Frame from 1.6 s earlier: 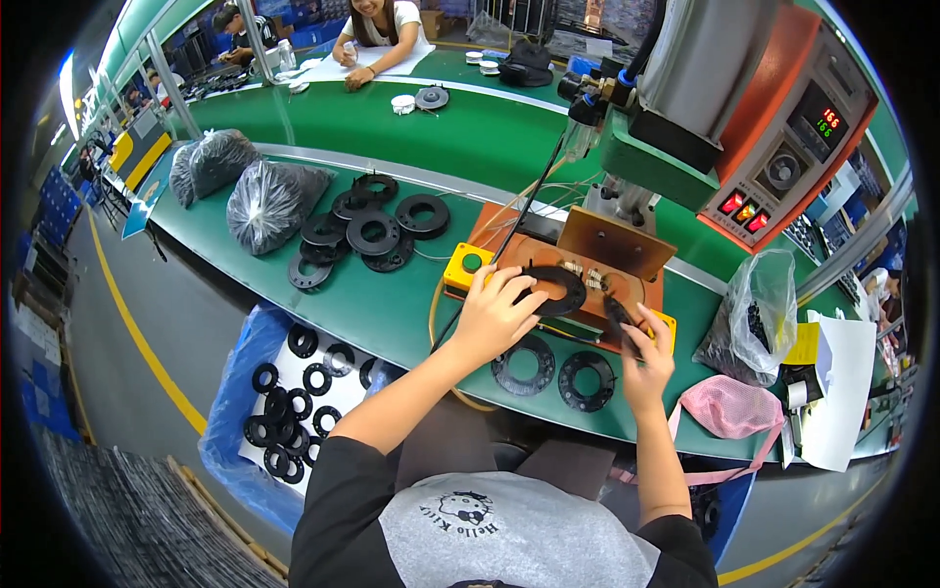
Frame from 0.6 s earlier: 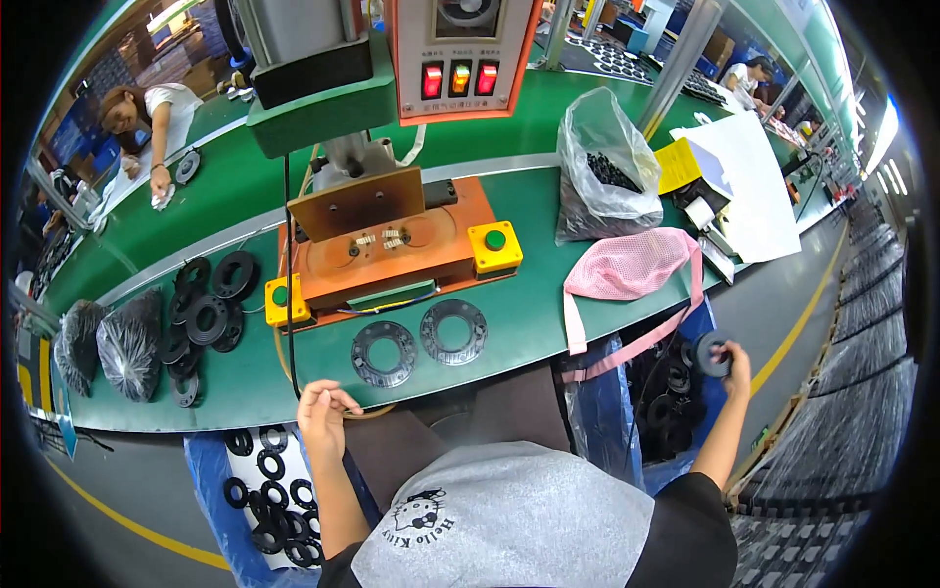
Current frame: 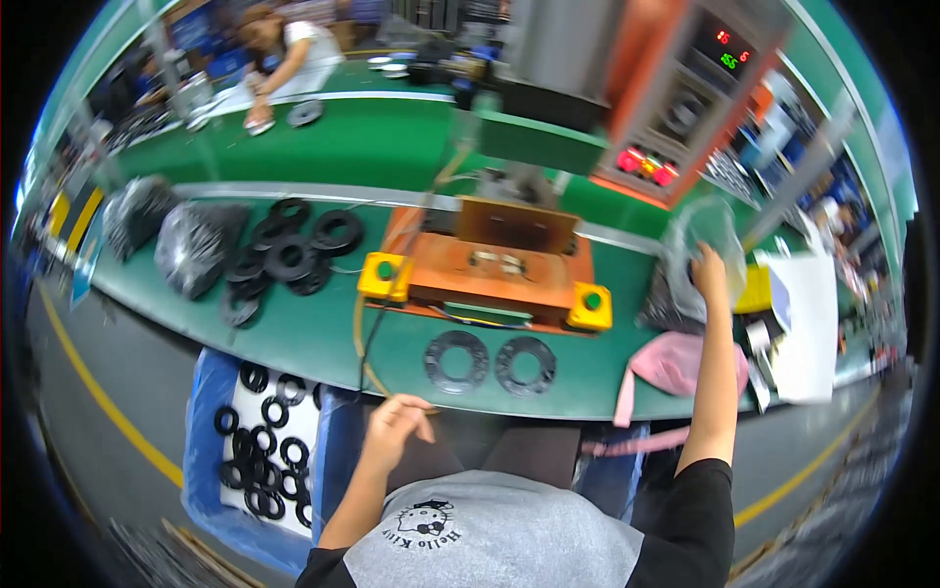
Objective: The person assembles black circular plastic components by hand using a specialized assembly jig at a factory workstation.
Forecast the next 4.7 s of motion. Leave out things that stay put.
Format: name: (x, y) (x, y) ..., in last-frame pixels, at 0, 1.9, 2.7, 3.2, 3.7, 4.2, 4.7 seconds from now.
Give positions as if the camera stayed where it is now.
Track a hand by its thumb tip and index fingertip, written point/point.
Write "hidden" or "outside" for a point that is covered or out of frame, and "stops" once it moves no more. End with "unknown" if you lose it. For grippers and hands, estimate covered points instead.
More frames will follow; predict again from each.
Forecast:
small black plastic clip: hidden hidden (714, 261) (630, 318) (466, 403) (464, 414) (478, 398)
right hand: (697, 261)/(696, 251) (713, 251)/(710, 248) (718, 246)/(716, 248) (481, 389)/(490, 376) (468, 402)/(466, 398) (473, 412)/(464, 409) (492, 399)/(487, 392)

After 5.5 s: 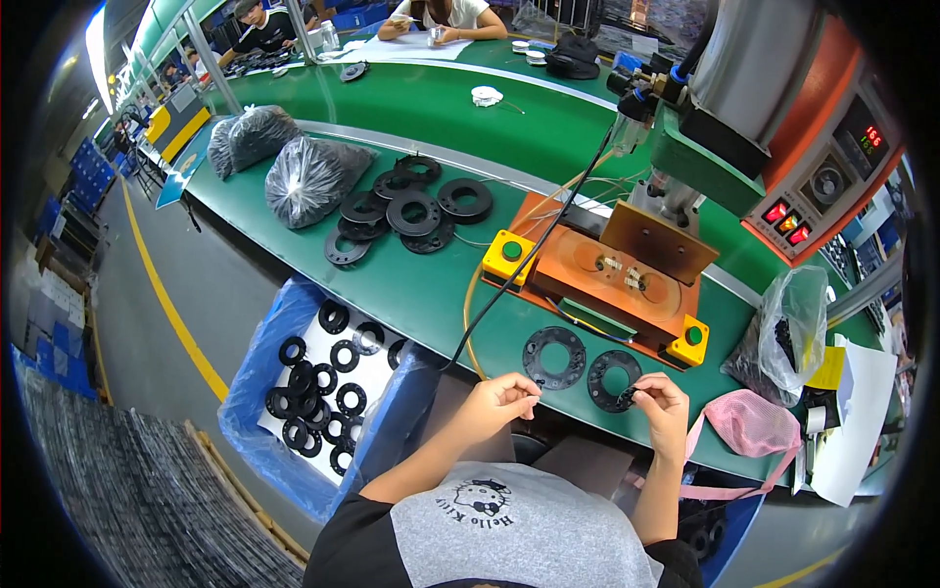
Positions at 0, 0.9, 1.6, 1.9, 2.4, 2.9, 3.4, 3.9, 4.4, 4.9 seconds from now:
small black plastic clip: (627, 395) (632, 392) (643, 387) (650, 394) (634, 355) (604, 356) (599, 359) (598, 360) hidden hidden
small black plastic clip: (536, 397) (529, 388) (528, 374) (530, 383) (515, 390) (520, 401) (574, 363) (584, 358) hidden hidden
left hand: (532, 401)/(538, 393) (526, 393)/(528, 386) (525, 388)/(518, 380) (522, 393)/(519, 384) (502, 387)/(502, 379) (508, 398)/(511, 390) (567, 365)/(571, 360) (580, 360)/(585, 355) (576, 360)/(582, 352) (578, 368)/(579, 338)
right hand: (637, 395)/(639, 386) (640, 392)/(643, 384) (654, 388)/(656, 380) (658, 390)/(659, 383) (640, 359)/(641, 351) (609, 358)/(608, 352) (609, 360)/(606, 355) (610, 361)/(609, 355) (612, 364)/(610, 355) (635, 392)/(636, 376)

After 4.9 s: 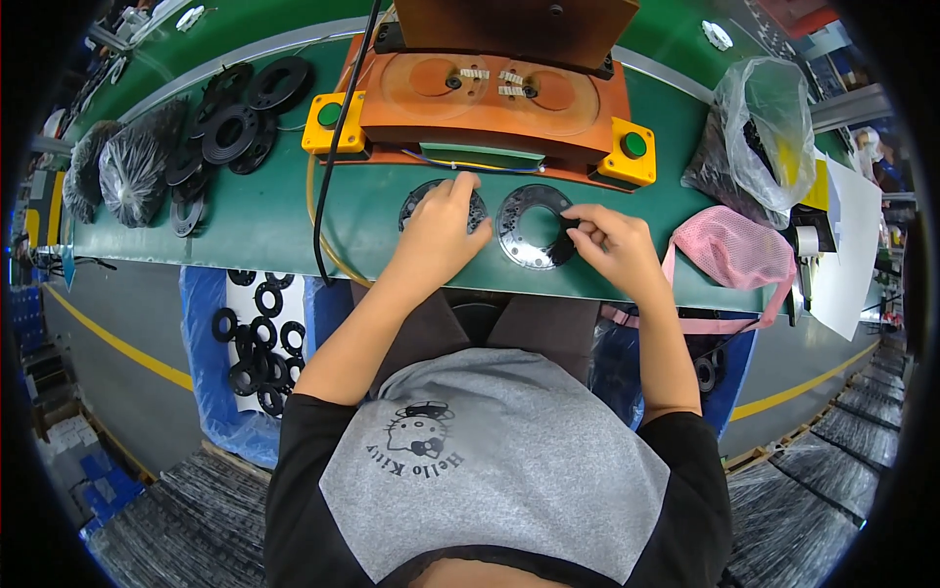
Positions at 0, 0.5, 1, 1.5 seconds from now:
left hand: (487, 223)/(474, 185) (488, 231)/(478, 199) (417, 251)/(409, 243) (411, 256)/(405, 247)
right hand: (573, 236)/(568, 215) (586, 253)/(584, 239) (556, 264)/(571, 255) (567, 259)/(574, 255)

